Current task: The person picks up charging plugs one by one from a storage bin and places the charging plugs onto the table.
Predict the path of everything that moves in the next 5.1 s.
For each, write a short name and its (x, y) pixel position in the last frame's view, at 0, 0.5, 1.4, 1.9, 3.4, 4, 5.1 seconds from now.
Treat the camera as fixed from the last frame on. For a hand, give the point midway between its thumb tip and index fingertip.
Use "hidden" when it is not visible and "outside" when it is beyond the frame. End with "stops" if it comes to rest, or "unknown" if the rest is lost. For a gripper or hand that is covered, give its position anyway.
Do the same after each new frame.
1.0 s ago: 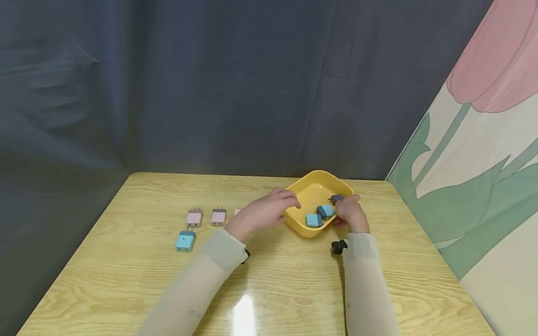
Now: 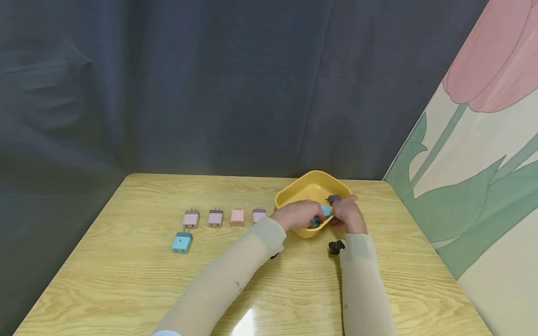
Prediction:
light blue charging plug: (315, 222) (308, 221) (305, 221) hidden hidden (306, 209) (276, 207)
left hand: (322, 226) (316, 220) (312, 215) (312, 216) (315, 208) (310, 201) (284, 205)

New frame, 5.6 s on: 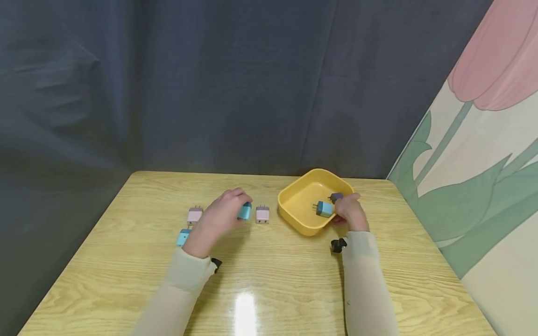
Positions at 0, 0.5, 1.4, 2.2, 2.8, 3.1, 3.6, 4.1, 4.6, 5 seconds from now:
light blue charging plug: (244, 212) (218, 224) (214, 241) stops
left hand: (255, 213) (227, 224) (221, 241) (221, 240) (223, 240) (224, 240) (225, 237) (226, 232) (235, 227) (272, 218)

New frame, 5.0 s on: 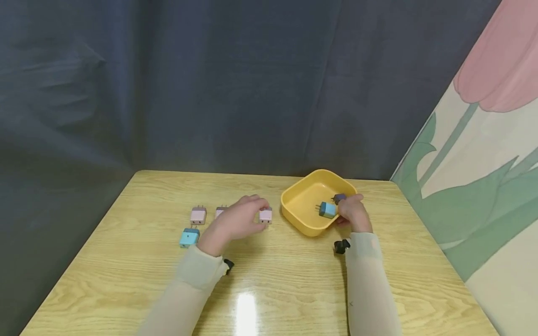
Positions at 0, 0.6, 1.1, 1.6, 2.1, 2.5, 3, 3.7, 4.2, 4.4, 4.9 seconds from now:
left hand: (276, 218) (328, 213) (339, 211) (336, 214) (329, 217) (326, 214) (328, 214) (329, 211) (329, 211) (328, 211) (328, 204)

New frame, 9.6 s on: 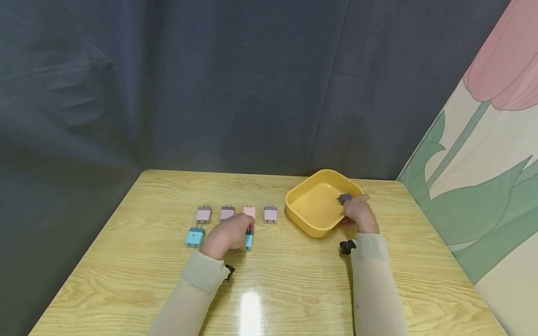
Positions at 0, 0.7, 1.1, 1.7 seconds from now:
left hand: (254, 241) (260, 234) (268, 229) (327, 201)

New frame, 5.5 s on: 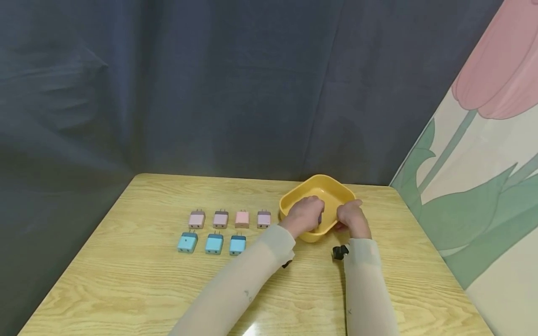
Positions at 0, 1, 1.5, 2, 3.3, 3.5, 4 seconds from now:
dark navy charging plug: (320, 217) (298, 212) (274, 217) (264, 230) (266, 243) stops
left hand: (322, 218) (304, 211) (282, 217) (272, 229) (271, 246) (273, 241) (238, 182)
right hand: (360, 206) (359, 207) (359, 207) (360, 206) (360, 207) (360, 208) (362, 195)

